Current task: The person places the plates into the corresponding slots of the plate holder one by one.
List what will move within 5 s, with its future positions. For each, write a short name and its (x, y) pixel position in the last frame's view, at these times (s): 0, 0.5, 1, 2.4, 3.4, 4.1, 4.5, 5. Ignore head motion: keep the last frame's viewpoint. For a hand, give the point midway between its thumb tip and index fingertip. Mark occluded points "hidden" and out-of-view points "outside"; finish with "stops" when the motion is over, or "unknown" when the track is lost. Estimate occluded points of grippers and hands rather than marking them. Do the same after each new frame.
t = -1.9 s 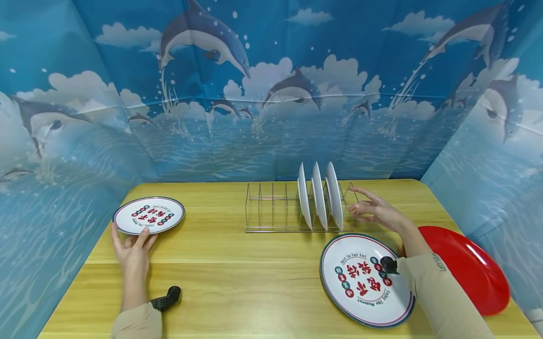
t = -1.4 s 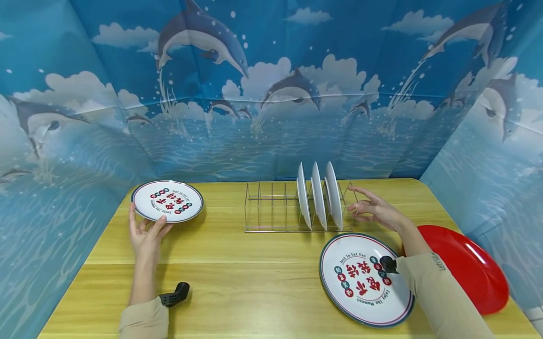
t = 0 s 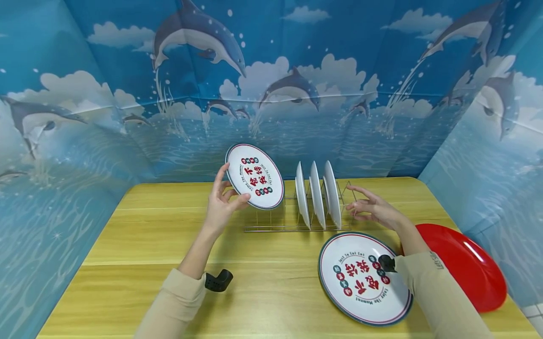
small white plate with red characters: (255, 176) (277, 182) (284, 183) (288, 194) stops
left hand: (247, 179) (276, 182) (287, 181) (302, 197) (319, 244) (343, 266) (341, 267) (333, 268)

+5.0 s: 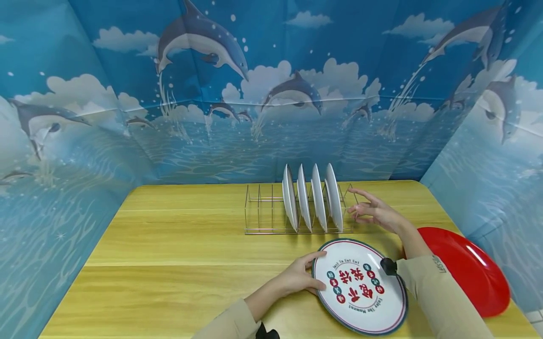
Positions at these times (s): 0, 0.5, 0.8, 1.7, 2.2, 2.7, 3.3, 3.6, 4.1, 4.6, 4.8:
large white plate with red characters: (360, 285) (340, 285) (320, 284) (246, 245) (241, 207) (247, 185) (264, 184) (271, 184) (276, 187) (276, 192) (277, 192)
left hand: (334, 271) (317, 267) (297, 267) (228, 236) (230, 198) (241, 175) (264, 173) (275, 175) (287, 180) (289, 185) (289, 186)

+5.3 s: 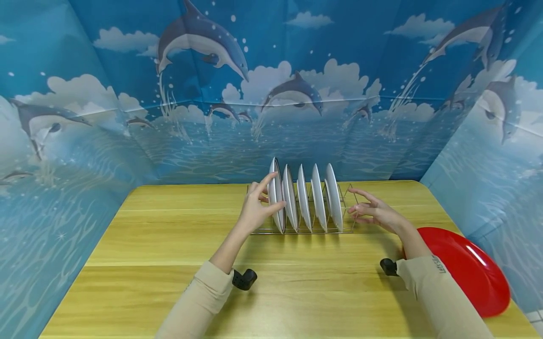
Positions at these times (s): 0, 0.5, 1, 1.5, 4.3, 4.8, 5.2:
red plate: (466, 269) (466, 269) (466, 269) (466, 269) (444, 264) (438, 244) (416, 226)
left hand: (290, 187) (283, 192) (310, 235) (367, 249) (411, 250) (406, 233) (386, 217)
right hand: (360, 197) (363, 197) (393, 204) (457, 224) unknown

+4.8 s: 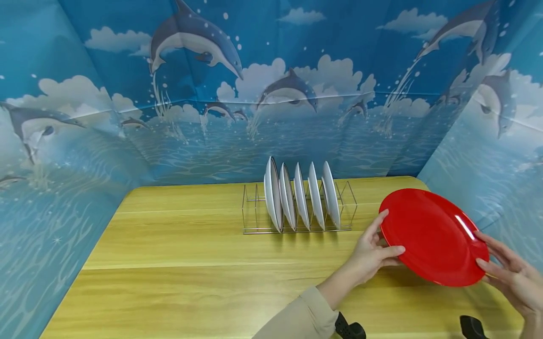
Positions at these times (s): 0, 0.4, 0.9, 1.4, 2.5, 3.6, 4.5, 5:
red plate: (434, 237) (410, 220) (365, 198) (306, 165) (215, 163) (252, 184) (259, 193) (259, 195)
left hand: (403, 228) (383, 213) (345, 196) (287, 169) (206, 167) (260, 185) (271, 197) (271, 202)
right hand: (483, 245) (460, 223) (419, 195) (371, 191) (356, 196) stops

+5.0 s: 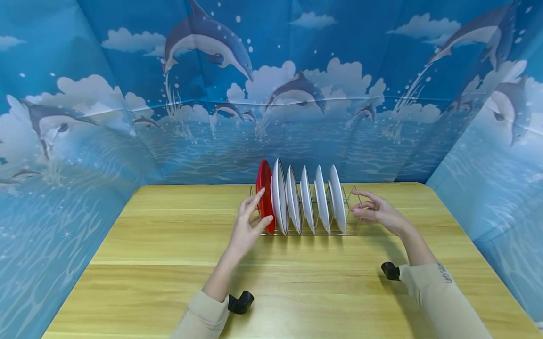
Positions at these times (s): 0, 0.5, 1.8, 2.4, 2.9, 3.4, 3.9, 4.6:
small white plate with red characters: (293, 199) (293, 199) (274, 194) (274, 192) (274, 192) (274, 192) (270, 186) (290, 171)
large white plate with red characters: (279, 195) (279, 195) (262, 185) (261, 184) (261, 184) (261, 184) (260, 175) (289, 158)
red plate: (266, 195) (265, 195) (249, 179) (248, 178) (248, 178) (248, 178) (249, 167) (286, 147)
wire plate rack: (301, 212) (301, 212) (298, 225) stops
left hand: (277, 203) (278, 217) (250, 194) (302, 228) (337, 239) (337, 239) (324, 242) (301, 244)
right hand: (362, 200) (363, 201) (346, 229) (352, 209) (349, 212) (349, 215) (342, 226) (328, 242)

